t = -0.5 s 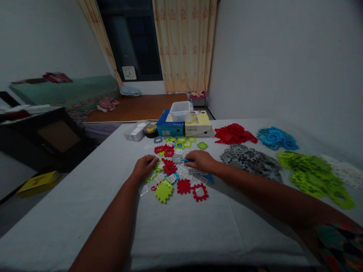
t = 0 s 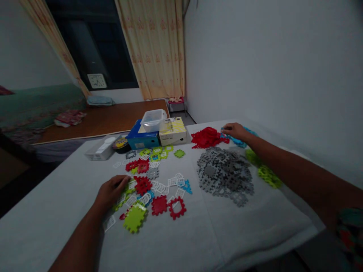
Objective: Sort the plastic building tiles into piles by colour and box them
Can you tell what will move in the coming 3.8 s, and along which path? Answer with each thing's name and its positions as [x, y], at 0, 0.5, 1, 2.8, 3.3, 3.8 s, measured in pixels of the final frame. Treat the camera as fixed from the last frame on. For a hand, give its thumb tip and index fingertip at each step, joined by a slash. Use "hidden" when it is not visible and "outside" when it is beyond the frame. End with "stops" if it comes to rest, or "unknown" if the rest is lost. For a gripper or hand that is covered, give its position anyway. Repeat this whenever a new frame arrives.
blue triangle tile: [187, 187] [187, 187] [187, 188] [242, 129] hidden hidden
right hand: [222, 132]/[223, 133] [244, 127]/[246, 126] [191, 189]/[187, 184] [240, 128]/[241, 127] [168, 204]/[164, 199] [160, 213]/[164, 209]

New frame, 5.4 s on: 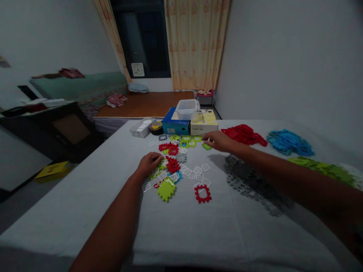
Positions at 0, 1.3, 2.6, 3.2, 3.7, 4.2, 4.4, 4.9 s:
solid green square tile: [166, 190] [166, 190] [166, 190] [166, 190] [166, 190] [166, 190] [166, 190] [168, 199]
red triangle tile: [173, 165] [188, 161] [194, 166] stops
grey square frame tile: [163, 137] [163, 137] [163, 137] [163, 137] [163, 143] [170, 145] stops
green square frame tile: hidden [196, 139] [196, 139] [196, 139] [196, 139] [194, 143] [188, 146] [188, 146]
left hand: [163, 157]/[163, 160] [163, 158]/[163, 161] [163, 157]/[163, 162] [161, 152]/[165, 153] [156, 151]/[159, 150] [167, 157]/[169, 154] [171, 154]/[174, 152] [159, 152]/[161, 153]
right hand: [204, 143]/[203, 140] [189, 168]/[187, 161] [177, 143]/[177, 139] [170, 141]/[173, 148] [157, 152]/[161, 149] [192, 149]/[193, 147] [190, 153]/[189, 148] [170, 211]/[161, 195]

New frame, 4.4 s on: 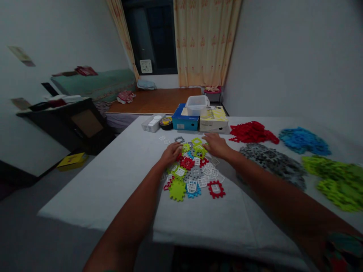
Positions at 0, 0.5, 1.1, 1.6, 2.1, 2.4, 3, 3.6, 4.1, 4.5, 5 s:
solid green square tile: [178, 189] [180, 188] [197, 166] [270, 157] [354, 188] hidden hidden hidden hidden hidden hidden
solid green square tile: hidden hidden hidden [194, 164] [194, 164] [194, 164] [194, 164] [197, 165] [263, 162] [351, 175] hidden
left hand: [181, 148]/[183, 147] [169, 146]/[171, 147] [170, 146]/[170, 148] [170, 147]/[170, 148] stops
right hand: [200, 147]/[198, 143] [181, 199]/[173, 184] [197, 171]/[193, 162] [276, 155]/[274, 152] outside [322, 182]/[335, 167] [242, 178]/[234, 168] [198, 175]/[194, 159] [271, 160]/[268, 154] outside [271, 163]/[265, 159]

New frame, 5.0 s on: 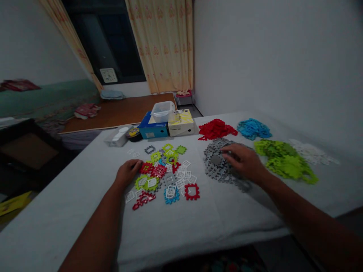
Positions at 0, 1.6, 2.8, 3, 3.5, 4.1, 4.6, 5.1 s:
small green tile: [172, 156] [172, 158] [295, 155] hidden hidden hidden hidden hidden
right hand: [227, 157]/[223, 153] [174, 163]/[170, 156] [302, 154]/[300, 154] [303, 155]/[300, 155] unknown

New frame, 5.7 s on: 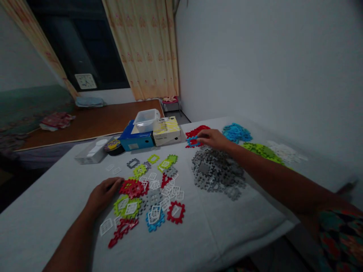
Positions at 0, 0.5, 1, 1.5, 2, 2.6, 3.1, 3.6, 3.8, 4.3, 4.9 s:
small blue tile: [193, 141] [237, 129] hidden hidden hidden hidden hidden hidden hidden hidden hidden
blue square frame tile: [155, 219] [155, 219] [155, 219] [152, 218] [162, 194] [237, 127] hidden hidden hidden hidden hidden
small green square tile: hidden hidden hidden hidden hidden [164, 166] [164, 166] [164, 166] [164, 166] [165, 168] [161, 174]
right hand: [197, 140]/[196, 140] [237, 128]/[239, 131] [188, 158]/[186, 158] [155, 225]/[150, 216] [164, 192]/[159, 188] [238, 124]/[238, 124] [232, 140]/[226, 134] [194, 153]/[188, 149] [175, 174]/[168, 170] [171, 169]/[167, 165] [168, 170]/[160, 171]

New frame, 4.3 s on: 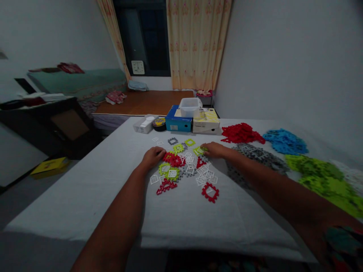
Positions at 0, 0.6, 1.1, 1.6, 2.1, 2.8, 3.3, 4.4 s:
small green square tile: [199, 151] [198, 154] [239, 157] [335, 177] hidden hidden hidden hidden
green square tile with greyish centre: [206, 146] [206, 146] [206, 146] [206, 146] [206, 146] [203, 150] [203, 150] [337, 170]
right hand: [204, 154]/[201, 149] [205, 152]/[198, 152] [246, 155]/[243, 153] [346, 176]/[346, 178] [349, 167]/[344, 165] [207, 154]/[203, 152] [203, 156]/[202, 144] [353, 168]/[351, 168]

